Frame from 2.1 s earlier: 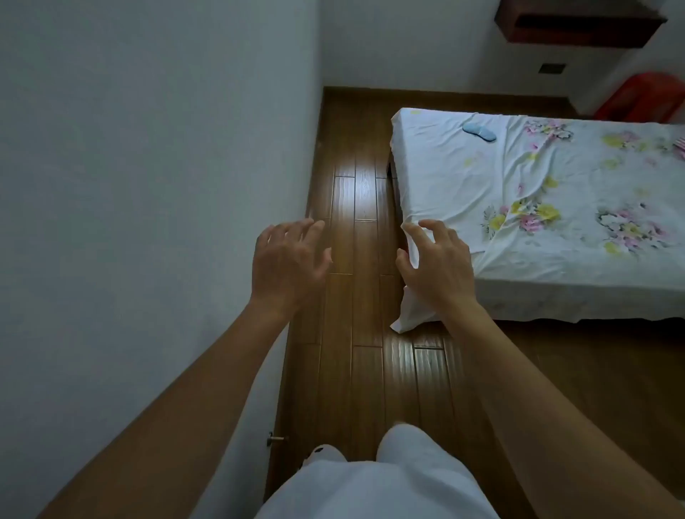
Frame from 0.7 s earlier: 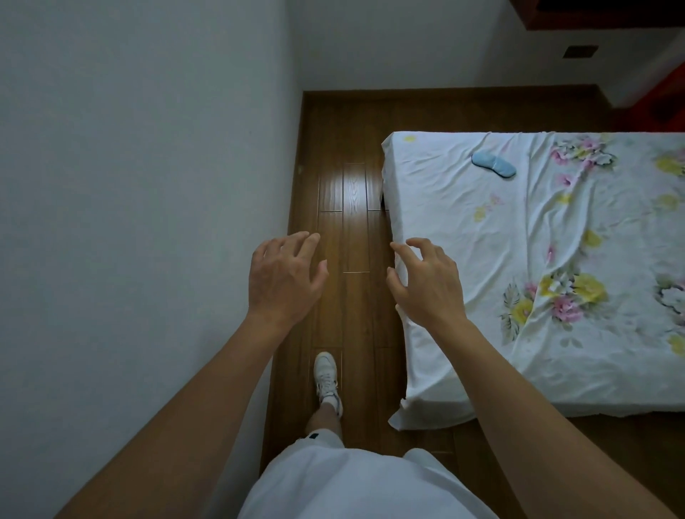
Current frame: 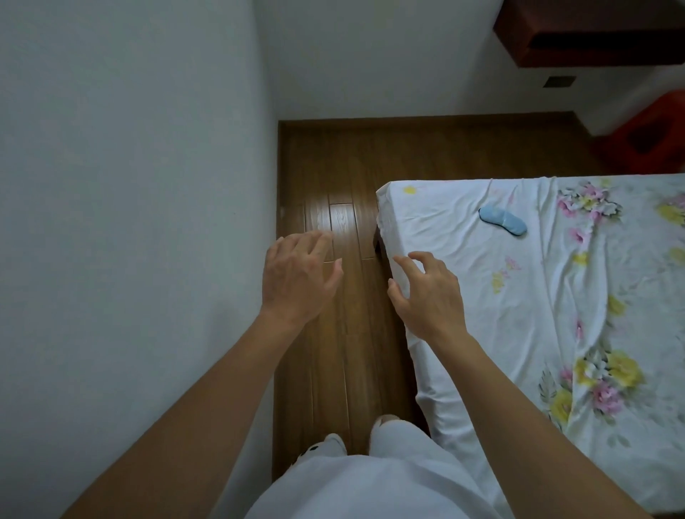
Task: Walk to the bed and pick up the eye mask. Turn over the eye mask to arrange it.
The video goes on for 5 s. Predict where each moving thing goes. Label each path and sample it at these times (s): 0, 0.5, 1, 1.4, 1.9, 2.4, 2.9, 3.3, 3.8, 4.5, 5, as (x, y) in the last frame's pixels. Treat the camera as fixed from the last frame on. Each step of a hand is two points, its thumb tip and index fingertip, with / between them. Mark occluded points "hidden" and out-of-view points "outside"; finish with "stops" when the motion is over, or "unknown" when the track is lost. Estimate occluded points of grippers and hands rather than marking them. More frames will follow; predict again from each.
light blue eye mask with black lining: (503, 218) (503, 218) (503, 218) (503, 218) (503, 218) (503, 218) (505, 218) (513, 211) (552, 153) (569, 119) (563, 117)
left hand: (336, 261)/(327, 239) (336, 161)/(330, 147) (425, 106)/(423, 98) (492, 115)/(493, 110) (514, 133)/(519, 130) (490, 202)/(499, 198) (491, 220)/(500, 215) (497, 203)/(501, 205) (536, 158)/(536, 163) (564, 126)/(563, 134) (575, 102)/(573, 125)
right hand: (391, 282)/(398, 261) (384, 180)/(391, 168) (461, 134)/(471, 128) (517, 155)/(531, 155) (546, 173)/(559, 173) (508, 226)/(519, 221) (507, 234)/(515, 219) (522, 218)/(520, 218) (582, 141)/(574, 154) (582, 121)/(594, 101) (574, 140)/(563, 116)

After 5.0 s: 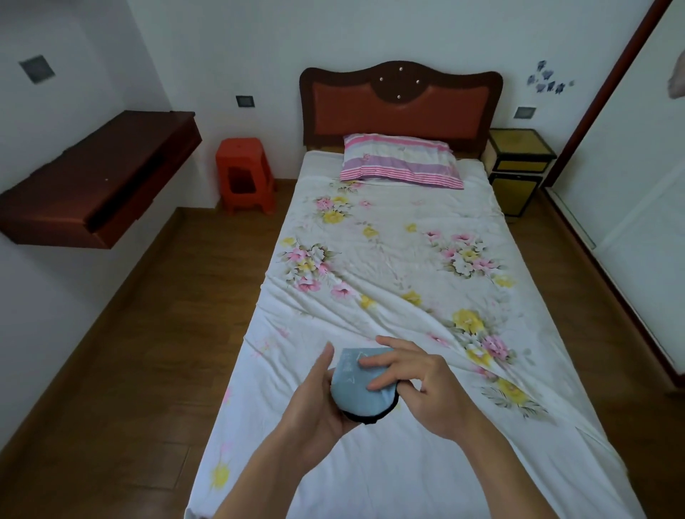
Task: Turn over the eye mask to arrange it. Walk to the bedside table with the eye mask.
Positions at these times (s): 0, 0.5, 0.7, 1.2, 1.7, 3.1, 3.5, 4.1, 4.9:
light blue eye mask with black lining: (364, 384) (372, 371) (375, 372) (369, 368) (412, 412) outside outside outside outside
left hand: (340, 353)/(370, 368) (384, 378)/(378, 368) (384, 377)/(379, 369) (375, 371)/(373, 367) (415, 418)/(419, 414) outside outside outside outside
right hand: (400, 383)/(366, 386) (408, 362)/(403, 351) (412, 368)/(404, 364) (421, 370)/(407, 371) (464, 441)/(445, 433) unknown

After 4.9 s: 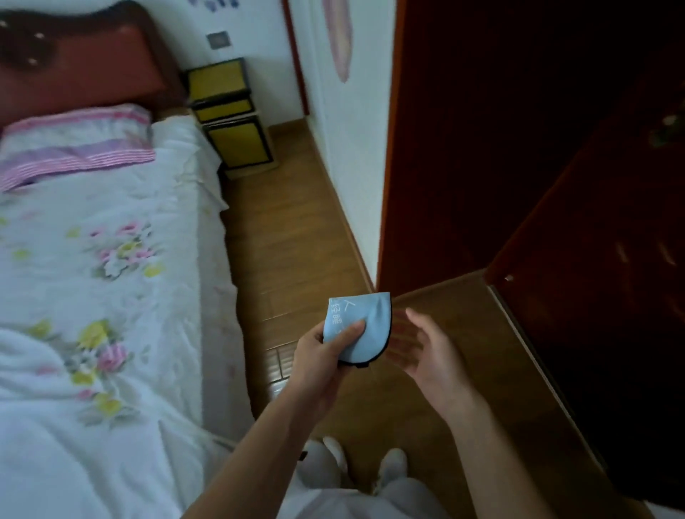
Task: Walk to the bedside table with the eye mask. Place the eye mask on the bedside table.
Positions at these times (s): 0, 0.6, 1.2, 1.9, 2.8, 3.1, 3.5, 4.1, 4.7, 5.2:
light blue eye mask with black lining: (359, 326) (227, 213) (177, 135) (198, 48) (177, 7) (179, 15) (194, 46) (209, 78) (210, 80) (212, 73)
left hand: (363, 326)/(362, 321) (225, 206)/(233, 213) (175, 128)/(183, 139) (198, 40)/(202, 55) (176, 0)/(180, 12) (178, 10)/(182, 19) (193, 42)/(195, 50) (210, 79)/(207, 78) (214, 89)/(210, 82) (217, 82)/(213, 76)
right hand: (402, 314)/(389, 315) (248, 188)/(246, 200) (202, 117)/(201, 130) (216, 33)/(216, 44) outside/(199, 3) (202, 6)/(202, 12) (213, 38)/(215, 43) (227, 88)/(230, 83) stops

